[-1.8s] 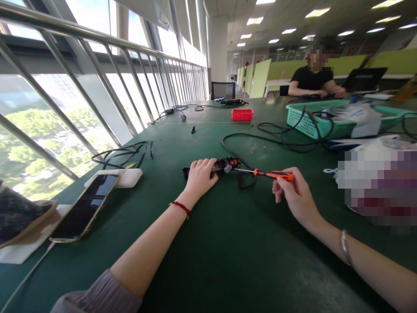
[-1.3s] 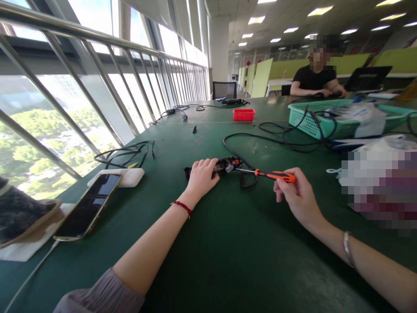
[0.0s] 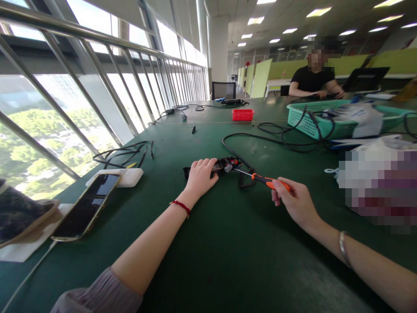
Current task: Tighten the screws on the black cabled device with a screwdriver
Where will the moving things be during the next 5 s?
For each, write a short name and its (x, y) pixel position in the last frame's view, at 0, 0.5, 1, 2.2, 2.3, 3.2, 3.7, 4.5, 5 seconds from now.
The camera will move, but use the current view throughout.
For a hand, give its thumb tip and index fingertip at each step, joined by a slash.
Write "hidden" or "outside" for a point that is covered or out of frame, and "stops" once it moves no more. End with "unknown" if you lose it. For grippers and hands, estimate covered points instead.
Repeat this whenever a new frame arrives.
right hand: (272, 182)/(277, 197) (272, 181)/(277, 195) (273, 181)/(277, 196) (269, 183)/(276, 190) (271, 183)/(278, 183) (269, 184)/(276, 187) (270, 183)/(277, 184) (267, 184)/(275, 197) (268, 183)/(274, 199)

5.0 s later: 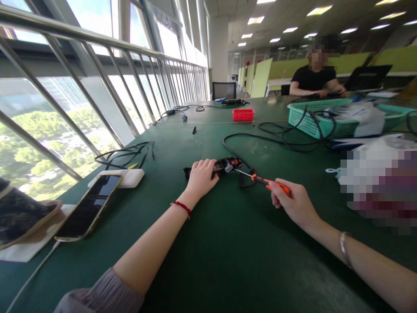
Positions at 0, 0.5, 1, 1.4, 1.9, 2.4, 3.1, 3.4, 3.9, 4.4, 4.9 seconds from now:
orange and black screwdriver: (262, 181) (262, 180) (257, 188) (256, 194) (253, 196) (253, 196) (266, 170) (264, 172) stops
black cabled device: (215, 167) (216, 167) (216, 168) (204, 170) (138, 170) (138, 170) (215, 175) (217, 170) stops
left hand: (214, 174)/(216, 165) (215, 174)/(216, 164) (215, 173)/(216, 163) (204, 176)/(203, 166) (145, 171)/(139, 166) (140, 174)/(139, 165) (213, 178)/(217, 169) (216, 172)/(216, 160) (154, 182)/(164, 171) (167, 181)/(175, 181) (212, 191)/(216, 191)
right hand: (268, 184)/(274, 199) (271, 182)/(275, 200) (259, 198)/(272, 204) (262, 199)/(271, 208) (260, 201)/(267, 210) (259, 202)/(265, 210) (271, 180)/(270, 182) (268, 181)/(269, 182) (267, 182)/(268, 184) (267, 183)/(267, 184) (267, 184)/(264, 177)

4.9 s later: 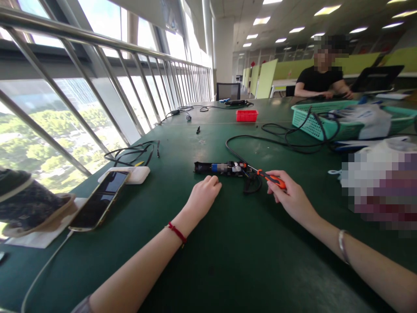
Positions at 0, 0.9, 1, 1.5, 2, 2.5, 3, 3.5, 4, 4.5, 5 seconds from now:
orange and black screwdriver: (265, 175) (265, 186) (264, 186) (264, 184) (263, 185) stops
left hand: (215, 189)/(219, 189) (222, 178)/(225, 178) (223, 173)/(227, 173) (223, 175)/(228, 172) (214, 190)/(224, 192) (223, 191)/(226, 191) (218, 189)/(226, 190) (226, 190)/(226, 190) (232, 174)/(231, 175) stops
right hand: (268, 182)/(266, 177) (270, 190)/(266, 188) (270, 191)/(265, 189) (270, 190)/(266, 188) (268, 190)/(265, 189) (266, 191)/(264, 190) (265, 192)/(263, 190) stops

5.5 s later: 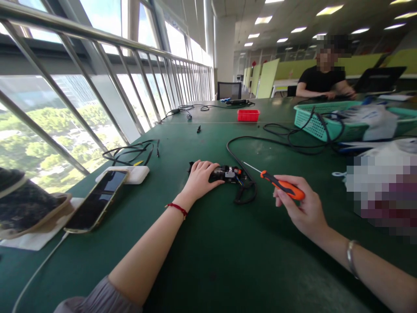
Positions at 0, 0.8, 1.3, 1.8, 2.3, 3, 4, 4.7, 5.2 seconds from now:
orange and black screwdriver: (272, 179) (263, 190) (261, 190) (263, 191) (262, 193) (265, 191) (267, 192) (266, 191) (263, 196)
right hand: (278, 193)/(275, 181) (271, 202)/(266, 192) (269, 203)/(263, 193) (276, 203)/(267, 192) (274, 204)/(267, 196) (278, 202)/(269, 194) (283, 202)/(274, 194) (292, 205)/(271, 194) (278, 209)/(274, 198)

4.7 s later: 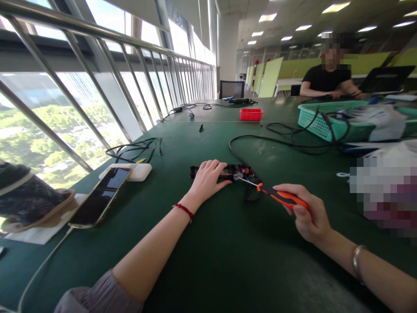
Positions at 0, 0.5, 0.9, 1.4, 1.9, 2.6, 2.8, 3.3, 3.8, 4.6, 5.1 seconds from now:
orange and black screwdriver: (269, 190) (266, 195) (265, 193) (266, 193) (265, 198) (266, 198) (267, 198) (266, 199) (266, 198) stops
left hand: (230, 181)/(227, 168) (230, 180)/(227, 168) (230, 180)/(227, 168) (227, 178)/(228, 168) (226, 177)/(230, 167) (225, 179)/(232, 166) stops
right hand: (295, 205)/(275, 193) (281, 209)/(278, 197) (282, 209)/(280, 196) (282, 209)/(278, 196) (279, 215)/(280, 200) (275, 215)/(276, 203) (275, 214)/(275, 203) (273, 215)/(273, 205) (273, 213)/(273, 202) (278, 211)/(282, 198) (276, 210)/(277, 198)

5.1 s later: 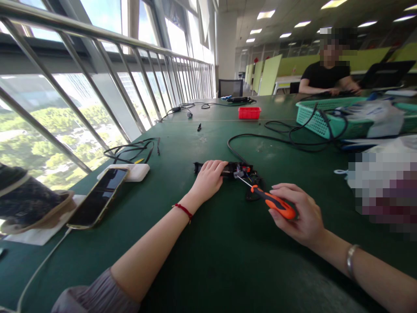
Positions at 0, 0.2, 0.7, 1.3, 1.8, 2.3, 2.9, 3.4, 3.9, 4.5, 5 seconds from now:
left hand: (219, 177)/(230, 165) (219, 176)/(229, 165) (219, 176)/(228, 165) (219, 177)/(228, 165) (219, 177)/(228, 165) (219, 176)/(228, 165) (220, 177)/(228, 165) (219, 177)/(229, 162) (220, 175)/(232, 156) (220, 176)/(231, 160) (220, 175)/(232, 160)
right hand: (270, 208)/(271, 196) (272, 208)/(273, 194) (272, 209)/(271, 194) (269, 209)/(270, 193) (269, 208)/(270, 194) (268, 208)/(268, 195) (282, 204)/(272, 191) (276, 209)/(269, 196) (275, 208)/(267, 198) stops

